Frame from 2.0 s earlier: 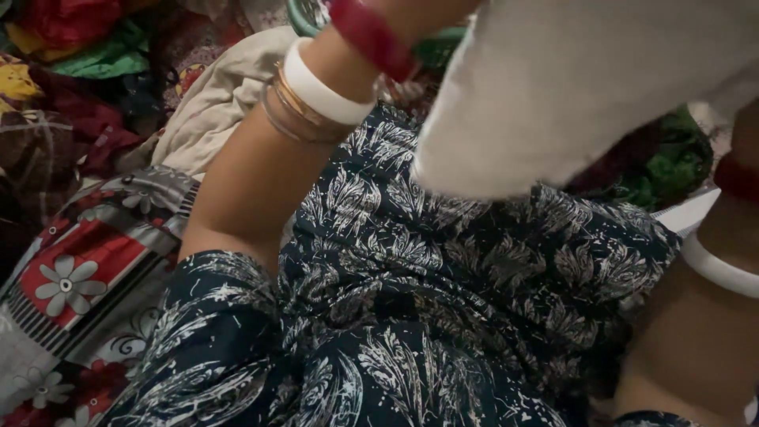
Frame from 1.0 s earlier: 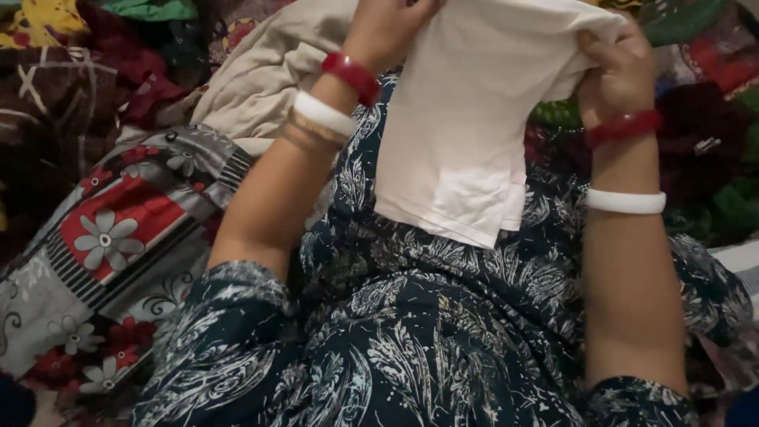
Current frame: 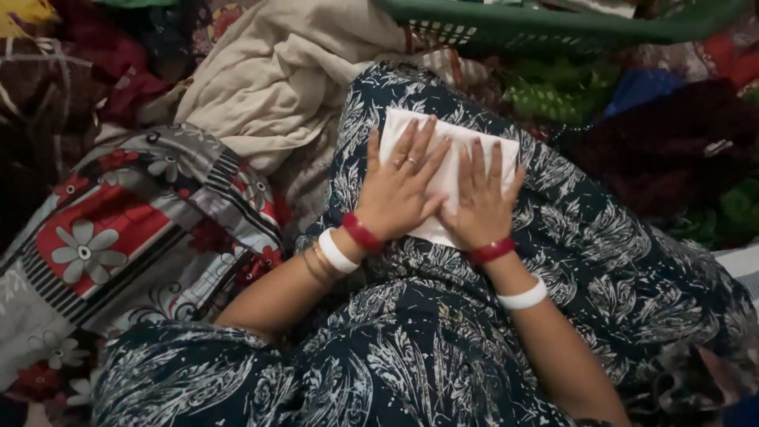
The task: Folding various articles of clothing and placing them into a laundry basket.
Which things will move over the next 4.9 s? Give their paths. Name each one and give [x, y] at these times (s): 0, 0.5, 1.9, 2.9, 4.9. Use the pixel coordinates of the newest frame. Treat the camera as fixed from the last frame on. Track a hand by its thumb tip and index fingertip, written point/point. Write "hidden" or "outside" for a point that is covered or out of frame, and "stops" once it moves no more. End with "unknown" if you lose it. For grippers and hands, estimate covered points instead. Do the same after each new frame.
white garment: [451, 176] [448, 182] outside outside outside
green sleeveless top with cartoon print: [557, 89] [557, 89] [557, 89] [557, 89] [720, 112]
left hand: [447, 195]/[448, 138] [408, 190]/[358, 115] [429, 81]/[444, 86] [453, 85]/[457, 74] unknown
right hand: [433, 198]/[465, 147] [498, 205]/[566, 166] outside outside outside

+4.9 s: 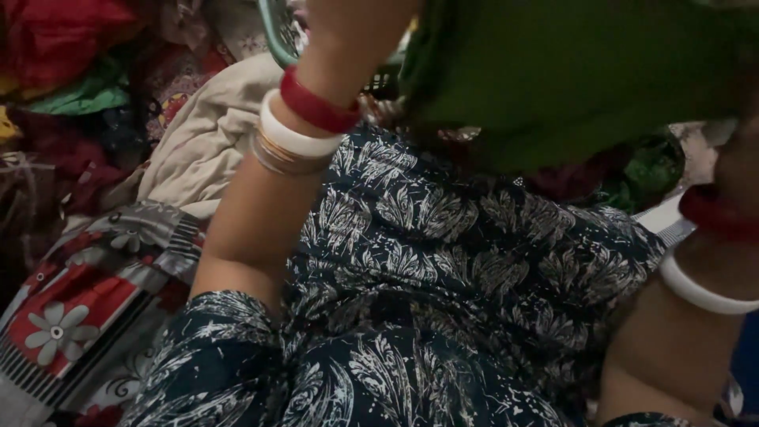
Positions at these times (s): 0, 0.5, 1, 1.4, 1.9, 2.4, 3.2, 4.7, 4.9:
green sleeveless top with cartoon print: [569, 71] [309, 148] [435, 158] [455, 201] [418, 201] [416, 217] [393, 192] [402, 213] [403, 200]
right hand: [673, 114]/[690, 76] [462, 201]/[443, 191] [553, 224]/[545, 182] [577, 267]/[580, 257] [586, 195]/[603, 190] [492, 170]/[490, 174] [486, 143]/[488, 135] [492, 172]/[486, 165] [508, 142]/[509, 136]

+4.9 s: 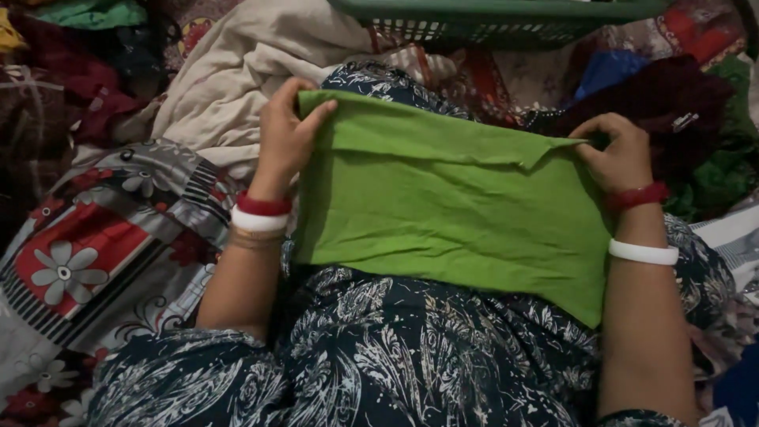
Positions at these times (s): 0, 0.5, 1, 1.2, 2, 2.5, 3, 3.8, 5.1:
green sleeveless top with cartoon print: [451, 199] [453, 193] [458, 186] [458, 186] [458, 171] [457, 169] [466, 169] [416, 169] [495, 176]
left hand: [333, 105]/[318, 98] [363, 191]/[349, 165] [346, 257]/[357, 227] [322, 233]/[338, 214] [317, 156]/[321, 150] [316, 142]/[301, 128] [336, 125]/[320, 122] [273, 132]/[278, 70] [423, 165]/[405, 121]
right hand: [571, 149]/[573, 142] [582, 224]/[593, 208] [545, 291]/[548, 267] [564, 295]/[562, 272] [613, 229]/[623, 216] [610, 247]/[632, 226] [557, 201]/[570, 158] [403, 216]/[411, 141] [599, 166]/[620, 141]

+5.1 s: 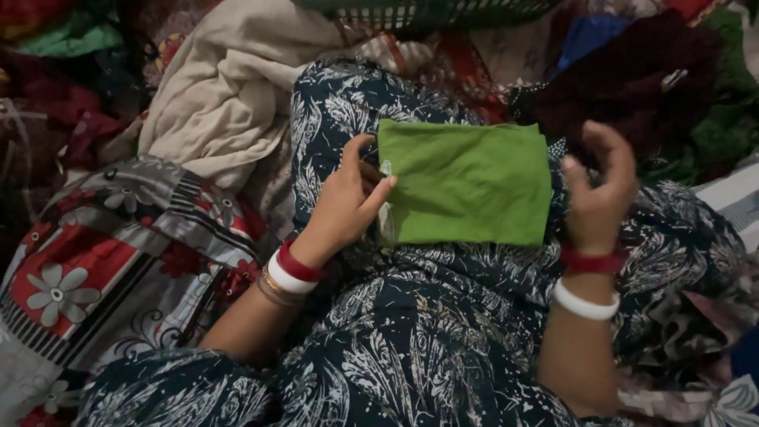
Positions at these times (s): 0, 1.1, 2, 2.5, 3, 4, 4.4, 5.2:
green sleeveless top with cartoon print: [463, 183] [511, 166] [398, 155] [369, 153] [370, 144] [368, 133] [367, 130] [371, 125]
left hand: [392, 178]/[370, 136] [424, 167]/[419, 113] [334, 176]/[326, 132] [315, 185]/[297, 140] [329, 221]/[302, 169] [403, 196]/[405, 180] [409, 248]/[405, 209] [396, 240]/[404, 215]
right hand: [568, 159]/[586, 132] [527, 202]/[526, 160] [469, 142]/[427, 126] [418, 223]/[414, 195] [424, 229]/[434, 208] [421, 216]/[429, 211] [404, 234]/[412, 221] [421, 132]/[429, 142]

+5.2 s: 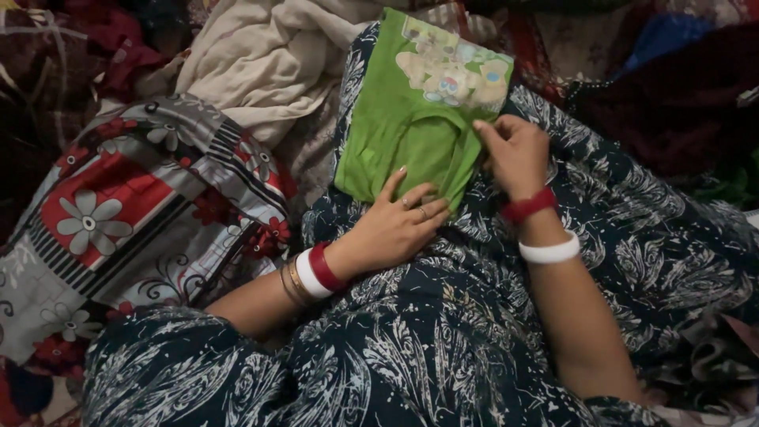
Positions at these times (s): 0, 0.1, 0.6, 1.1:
green sleeveless top with cartoon print: [425, 113] [424, 113] [430, 130] [484, 152]
left hand: [432, 233]/[445, 209] [432, 236]/[443, 213] [367, 137]/[352, 112] [419, 131]/[428, 91]
right hand: [474, 127]/[479, 139] [478, 124]/[481, 142] [474, 176]/[457, 164] [560, 172]/[547, 117]

